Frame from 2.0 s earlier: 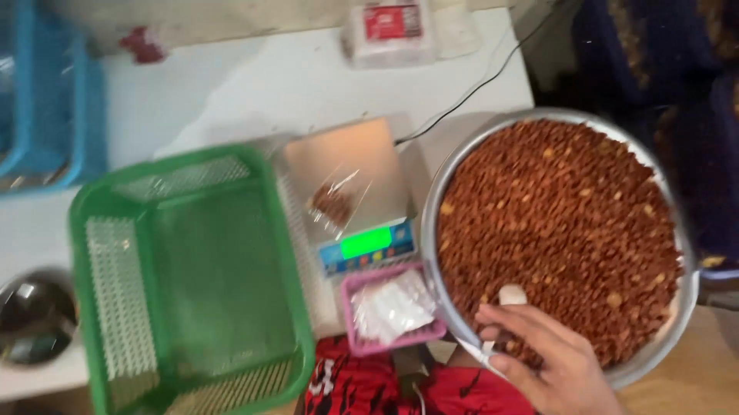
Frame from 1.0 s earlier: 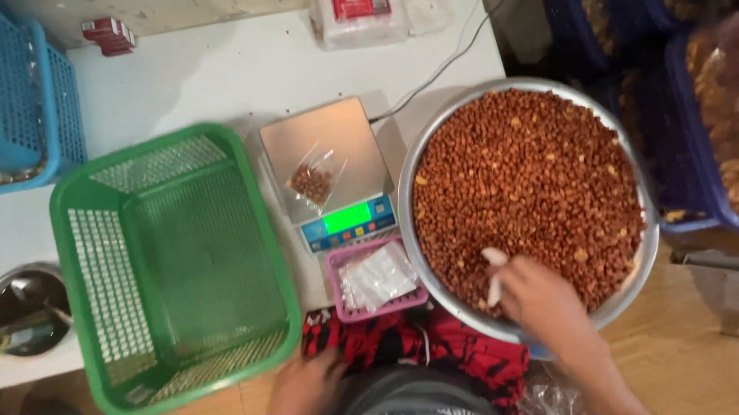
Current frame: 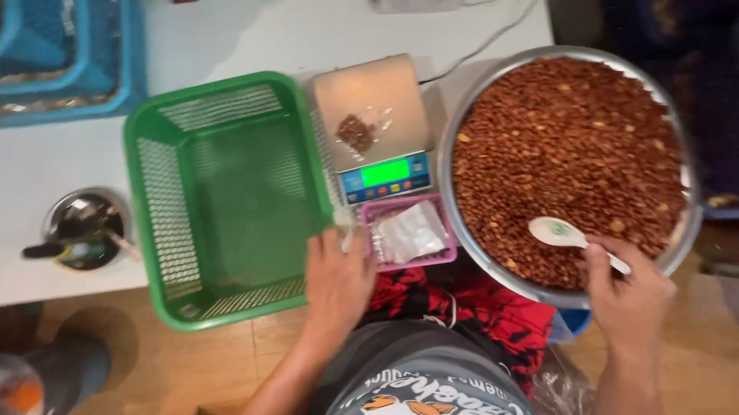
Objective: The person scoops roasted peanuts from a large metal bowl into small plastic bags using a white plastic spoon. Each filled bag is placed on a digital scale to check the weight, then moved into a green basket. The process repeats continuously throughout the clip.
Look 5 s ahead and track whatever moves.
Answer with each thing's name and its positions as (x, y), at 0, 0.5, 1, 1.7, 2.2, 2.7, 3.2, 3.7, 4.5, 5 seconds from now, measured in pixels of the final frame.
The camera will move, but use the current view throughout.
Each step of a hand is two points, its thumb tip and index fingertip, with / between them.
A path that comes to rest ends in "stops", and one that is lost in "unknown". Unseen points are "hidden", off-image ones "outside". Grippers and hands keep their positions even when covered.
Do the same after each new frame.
white plastic spoon: (574, 241) (596, 206) (579, 203) (631, 184) (622, 185) (579, 217) (554, 218) (568, 227) (571, 217) (606, 209)
small clear plastic peanut bag: (360, 131) (360, 131) (360, 131) (360, 131) (360, 131) (339, 81) (221, 163) (190, 133) (206, 155) (206, 155)
small clear plastic peanut bag: hidden hidden (479, 181) (550, 194) (422, 151) (358, 122) stops
left hand: (374, 251)/(361, 225) (415, 226)/(406, 220) (457, 185)/(461, 186) (541, 187)/(535, 175) (435, 140)/(442, 146) (341, 88)/(334, 76) (212, 168)/(210, 148) (217, 149)/(209, 145) (405, 236)/(394, 243) (438, 211)/(422, 216)
right hand: (597, 240)/(599, 234) (589, 212)/(586, 209) (584, 216)/(573, 209) (622, 200)/(607, 199) (646, 219)/(642, 212) (609, 234)/(602, 225) (579, 217)/(583, 214) (591, 235)/(586, 224) (549, 221)/(541, 220) (603, 218)/(590, 213)

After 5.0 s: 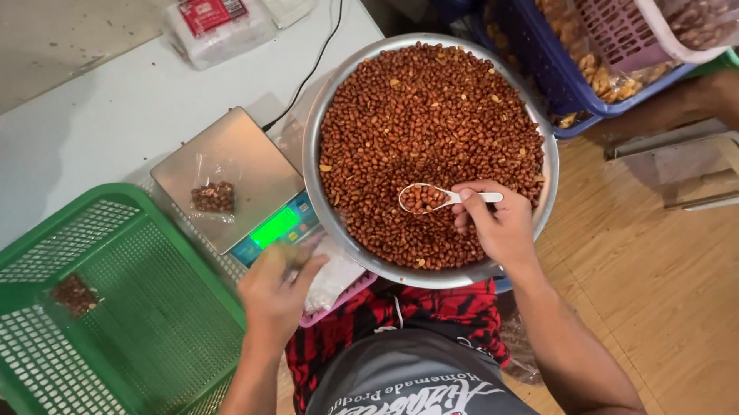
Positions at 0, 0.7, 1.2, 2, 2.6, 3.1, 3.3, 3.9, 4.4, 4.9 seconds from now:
white plastic spoon: (446, 198) (468, 191) (471, 178) (417, 207) (426, 205) (446, 186) (440, 193) (437, 207) (450, 205) (434, 200)
small clear plastic peanut bag: (214, 193) (214, 193) (214, 193) (160, 185) (335, 217) (368, 222) (184, 267) (61, 294) stops
small clear plastic peanut bag: (303, 251) (389, 201) (389, 198) (219, 191) stops
left hand: (317, 254)/(303, 267) (379, 196)/(373, 193) (385, 215)/(391, 197) (201, 195)/(156, 170) (358, 243)/(312, 172) (379, 236)/(367, 194) (212, 259)/(220, 246) (94, 274)/(67, 281) (329, 276)/(321, 278) (314, 256)/(301, 238)
right hand: (465, 192)/(454, 190) (490, 179)/(478, 179) (484, 209)/(471, 205) (433, 201)/(429, 201) (447, 198)/(438, 199) (457, 213)/(449, 214) (459, 205)/(449, 201) (454, 206)/(453, 200) (464, 200)/(460, 195) (449, 198)/(441, 197)

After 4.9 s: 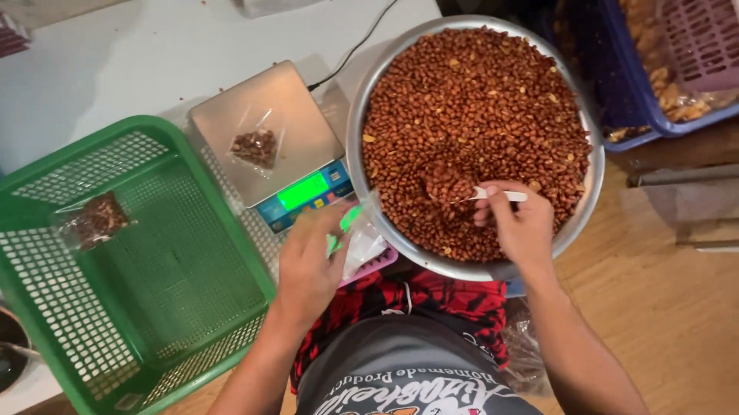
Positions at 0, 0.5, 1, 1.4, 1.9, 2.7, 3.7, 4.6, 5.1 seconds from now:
white plastic spoon: (471, 191) (496, 187) (475, 182) (521, 173) (472, 196) (485, 183) (481, 177) (462, 196) (445, 227)
small clear plastic peanut bag: (255, 144) (255, 144) (255, 144) (255, 144) (235, 113) (400, 201) (423, 207) (248, 151) (248, 151)
small clear plastic peanut bag: (356, 217) (415, 185) (441, 189) (398, 187) (240, 151) (240, 151) (240, 151) (227, 116) (401, 198)
left hand: (350, 224)/(343, 203) (406, 183)/(399, 180) (430, 188)/(426, 172) (392, 171)/(405, 169) (258, 124)/(249, 111) (414, 231)/(394, 154) (429, 236)/(424, 177) (250, 120)/(245, 115) (420, 212)/(391, 150)
right hand: (487, 192)/(479, 190) (518, 182)/(507, 182) (499, 177)/(488, 176) (540, 201)/(529, 199) (489, 191)/(486, 187) (505, 182)/(494, 183) (503, 179)/(495, 173) (479, 202)/(475, 195) (450, 230)/(440, 212)

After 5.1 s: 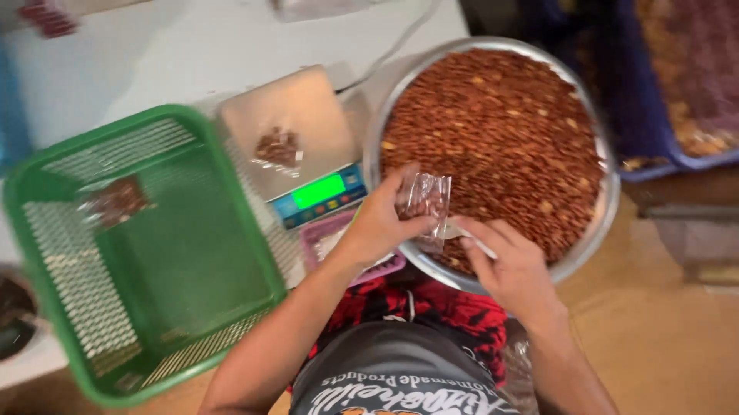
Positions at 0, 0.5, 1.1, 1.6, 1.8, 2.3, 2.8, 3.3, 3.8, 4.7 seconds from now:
white plastic spoon: (464, 235) (487, 249) (483, 248) (469, 232) (471, 232) (454, 202) (477, 197) (504, 184) (470, 204) (472, 212)
small clear plastic peanut bag: (278, 145) (278, 145) (278, 145) (278, 145) (278, 145) (262, 86) (396, 196) (412, 213) (105, 198) (104, 204)
small clear plastic peanut bag: (424, 203) (449, 225) (452, 233) (406, 219) (265, 124) (274, 148) stops
left hand: (441, 218)/(417, 156) (463, 228)/(459, 204) (455, 221)/(459, 210) (401, 189)/(405, 196) (288, 113)/(271, 118) (290, 116)/(265, 88) (407, 218)/(376, 141) (420, 224)/(417, 188) (111, 186)/(57, 165) (351, 241)/(341, 248)
right hand: (469, 239)/(461, 220) (475, 247)/(462, 234) (470, 244)/(457, 229) (477, 238)/(472, 205) (482, 233)/(479, 210) (469, 201)/(467, 198) (496, 196)/(487, 192) (521, 210)/(510, 209) (488, 208)/(487, 200) (475, 212)/(474, 210)

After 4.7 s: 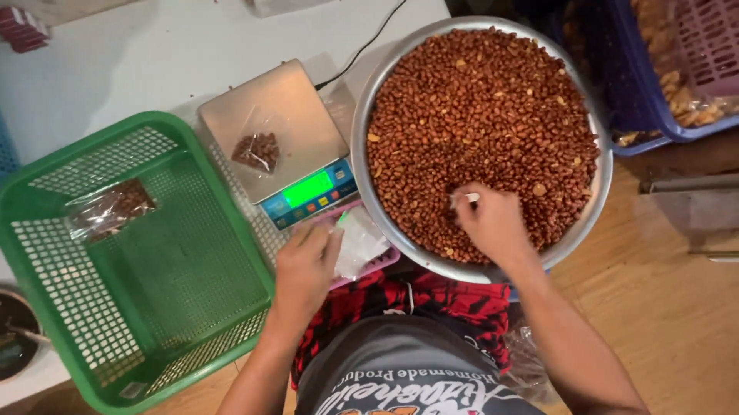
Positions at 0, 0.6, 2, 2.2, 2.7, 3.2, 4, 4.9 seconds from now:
white plastic spoon: (464, 199) (494, 194) (489, 199) (492, 197) (488, 199) (488, 199) (496, 194) (526, 179)
small clear plastic peanut bag: (257, 146) (257, 146) (217, 115) (114, 184) (128, 195) (136, 192) stops
small clear plastic peanut bag: (335, 228) (413, 200) (250, 152) stops
small clear plastic peanut bag: hidden hidden hidden hidden hidden hidden (414, 208) (425, 193)
left hand: (343, 238)/(332, 245) (403, 189)/(402, 187) (232, 120)/(225, 110) (125, 175)/(125, 162) (155, 186)/(122, 189) (349, 248)/(340, 249) (403, 192)/(410, 188) (426, 196)/(429, 180)
right hand: (467, 199)/(466, 197) (519, 187)/(507, 186) (511, 210)/(509, 201) (510, 202)/(507, 196) (505, 200)/(502, 197) (499, 193)/(501, 192) (516, 190)/(506, 188) (527, 218)/(525, 211)

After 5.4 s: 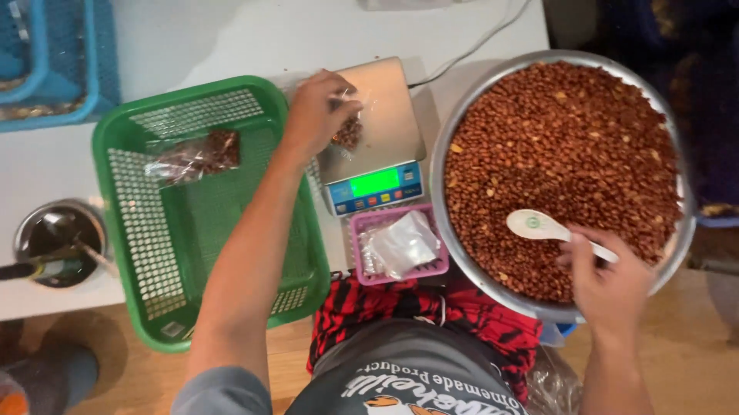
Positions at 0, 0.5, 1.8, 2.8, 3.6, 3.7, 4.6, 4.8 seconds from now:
white plastic spoon: (557, 232) (531, 226) (556, 226) (540, 226) (574, 230) (562, 230) (526, 225) (520, 222)
small clear plastic peanut bag: (339, 97) (406, 151) (184, 159) stops
small clear plastic peanut bag: (346, 130) (346, 130) (346, 130) (346, 130) (346, 130) (346, 130) (335, 83) (345, 120)
small clear plastic peanut bag: hidden hidden hidden (398, 215) (519, 227) (512, 228) (354, 131) hidden
left hand: (360, 108)/(352, 109) (417, 163)/(374, 98) (221, 144)/(186, 117) (414, 234)/(400, 226) (520, 223)/(516, 210) (527, 236)/(526, 211) (352, 107)/(346, 86) (361, 132)/(326, 93)
right hand: (582, 231)/(578, 225) (553, 224)/(545, 224) (577, 235)/(573, 233) (560, 228)/(550, 224) (605, 232)/(593, 228) (584, 239)/(572, 235) (549, 227)/(548, 226) (539, 221)/(536, 221)

